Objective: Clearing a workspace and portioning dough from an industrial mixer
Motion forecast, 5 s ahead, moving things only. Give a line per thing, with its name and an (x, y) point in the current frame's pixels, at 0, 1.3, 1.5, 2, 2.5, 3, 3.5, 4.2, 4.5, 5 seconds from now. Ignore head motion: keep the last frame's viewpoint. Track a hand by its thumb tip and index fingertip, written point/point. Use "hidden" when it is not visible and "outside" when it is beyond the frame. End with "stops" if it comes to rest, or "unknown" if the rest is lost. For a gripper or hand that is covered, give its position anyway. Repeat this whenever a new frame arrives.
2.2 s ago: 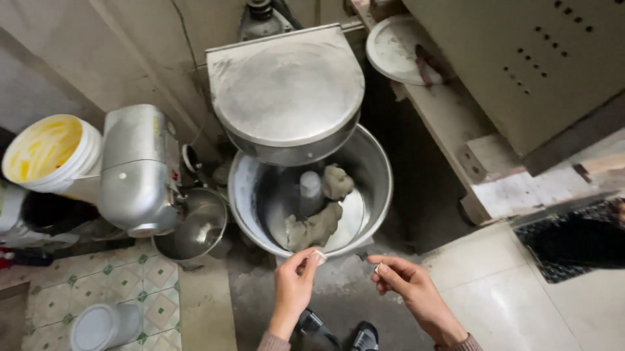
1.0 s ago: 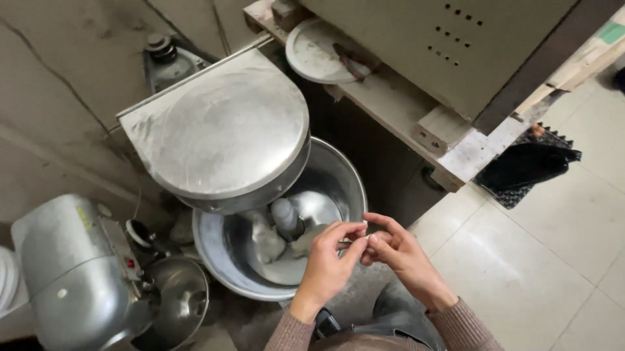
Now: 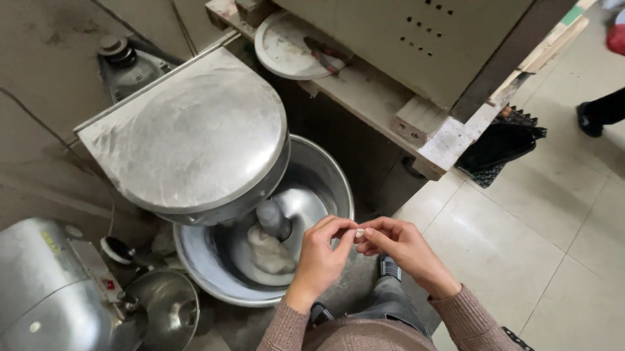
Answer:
small pinch of white dough: (359, 234) (354, 231) (355, 234) (358, 236) (356, 236) (359, 237) (372, 233) (605, 210) outside outside
left hand: (354, 230)/(359, 231) (351, 234)/(355, 229) (351, 235)/(353, 234) (353, 237)/(356, 237) (354, 239)/(353, 233) (355, 234)/(357, 234) (368, 231)/(376, 229) (620, 206)/(617, 207) outside outside
right hand: (365, 231)/(354, 231) (359, 229)/(351, 228) (360, 228)/(350, 230) (362, 233)/(356, 233) (361, 233)/(354, 228) (361, 228)/(356, 227) (376, 230)/(369, 231) (594, 215)/(587, 214) outside outside

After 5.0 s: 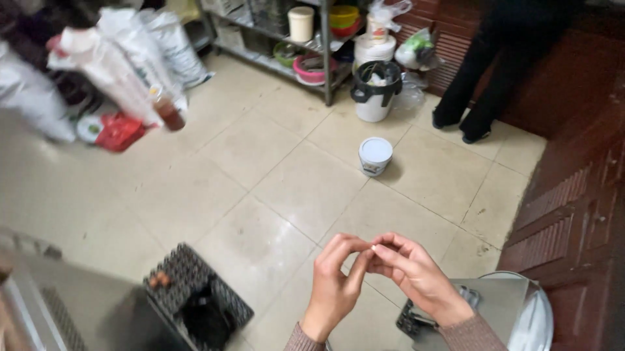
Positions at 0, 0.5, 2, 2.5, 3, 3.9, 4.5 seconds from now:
small pinch of white dough: (373, 248) (369, 147) (426, 26) (426, 7) (439, 7) outside outside
left hand: (370, 250)/(373, 251) (364, 141)/(367, 141) (428, 4)/(426, 15) outside outside outside outside
right hand: (378, 247)/(373, 246) (374, 153)/(369, 156) (424, 42)/(423, 43) (424, 15)/(423, 17) (436, 13)/(436, 15) (466, 2)/(456, 7) (461, 1)/(450, 6)

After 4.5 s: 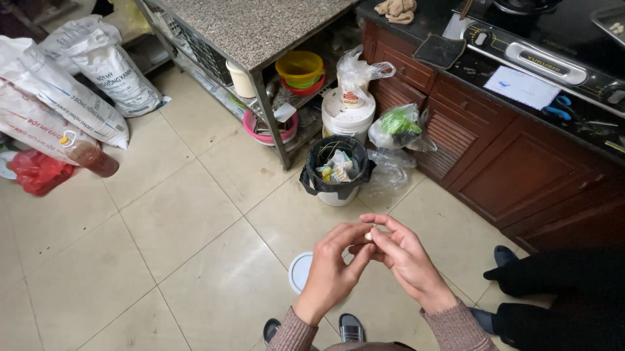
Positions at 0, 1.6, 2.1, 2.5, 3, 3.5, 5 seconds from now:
small pinch of white dough: (369, 236) hidden outside outside outside outside hidden
left hand: (373, 244)/(375, 227) outside outside outside outside outside unknown
right hand: (370, 230)/(359, 219) outside outside outside outside outside unknown

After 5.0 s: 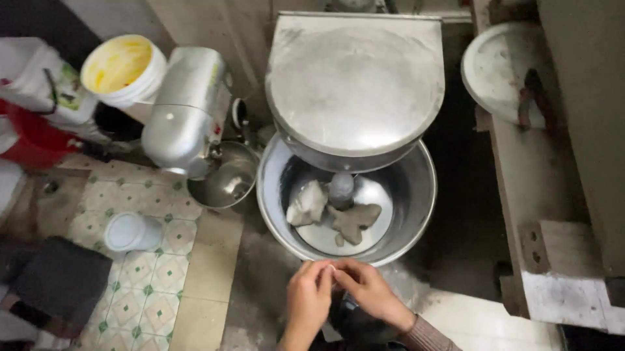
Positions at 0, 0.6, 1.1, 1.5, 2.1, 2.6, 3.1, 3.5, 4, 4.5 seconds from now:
small pinch of white dough: (331, 268) (294, 203) hidden hidden hidden hidden hidden hidden hidden hidden
left hand: (329, 270)/(333, 267) (287, 202)/(289, 199) (309, 292)/(332, 260) (269, 217)/(295, 209) (221, 214)/(248, 214) (255, 225)/(269, 223) (247, 251)/(262, 251) (239, 245)/(253, 245) (245, 258)/(256, 258) (238, 265)/(249, 266)
right hand: (335, 275)/(325, 272) (361, 278)/(352, 275) (351, 254)/(355, 246) (257, 232)/(285, 211) (321, 251)/(324, 246) (334, 244)/(333, 249) (329, 239)/(327, 243) (333, 240)/(333, 245) (333, 237)/(337, 237) (333, 236)/(334, 239)

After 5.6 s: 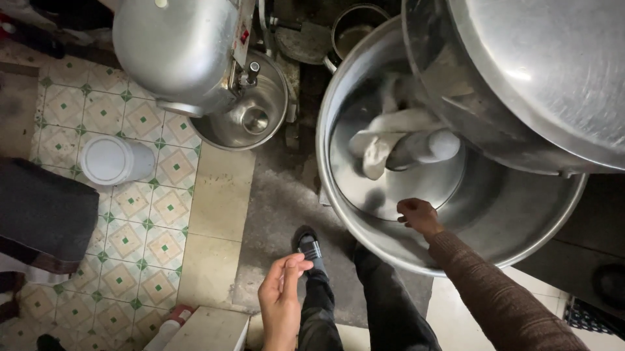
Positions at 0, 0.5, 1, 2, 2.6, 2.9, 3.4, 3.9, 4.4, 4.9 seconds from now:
small pinch of white dough: hidden hidden hidden (421, 278) (461, 319) outside (425, 294) (413, 227) (533, 312) (529, 291)
left hand: (291, 263)/(304, 258) (318, 241)/(330, 238) (302, 259)/(312, 255) (416, 292)/(417, 285) (472, 342)/(461, 295) outside (416, 279)/(410, 260) (397, 242)/(418, 216) (546, 324)/(550, 320) (545, 295)/(559, 298)
right hand: (399, 205)/(397, 206) (396, 183)/(403, 180) (410, 178)/(409, 174) (426, 291)/(430, 246) (463, 331)/(455, 336) outside outside (519, 322)/(501, 304) (524, 301)/(504, 299) (527, 287)/(517, 277)

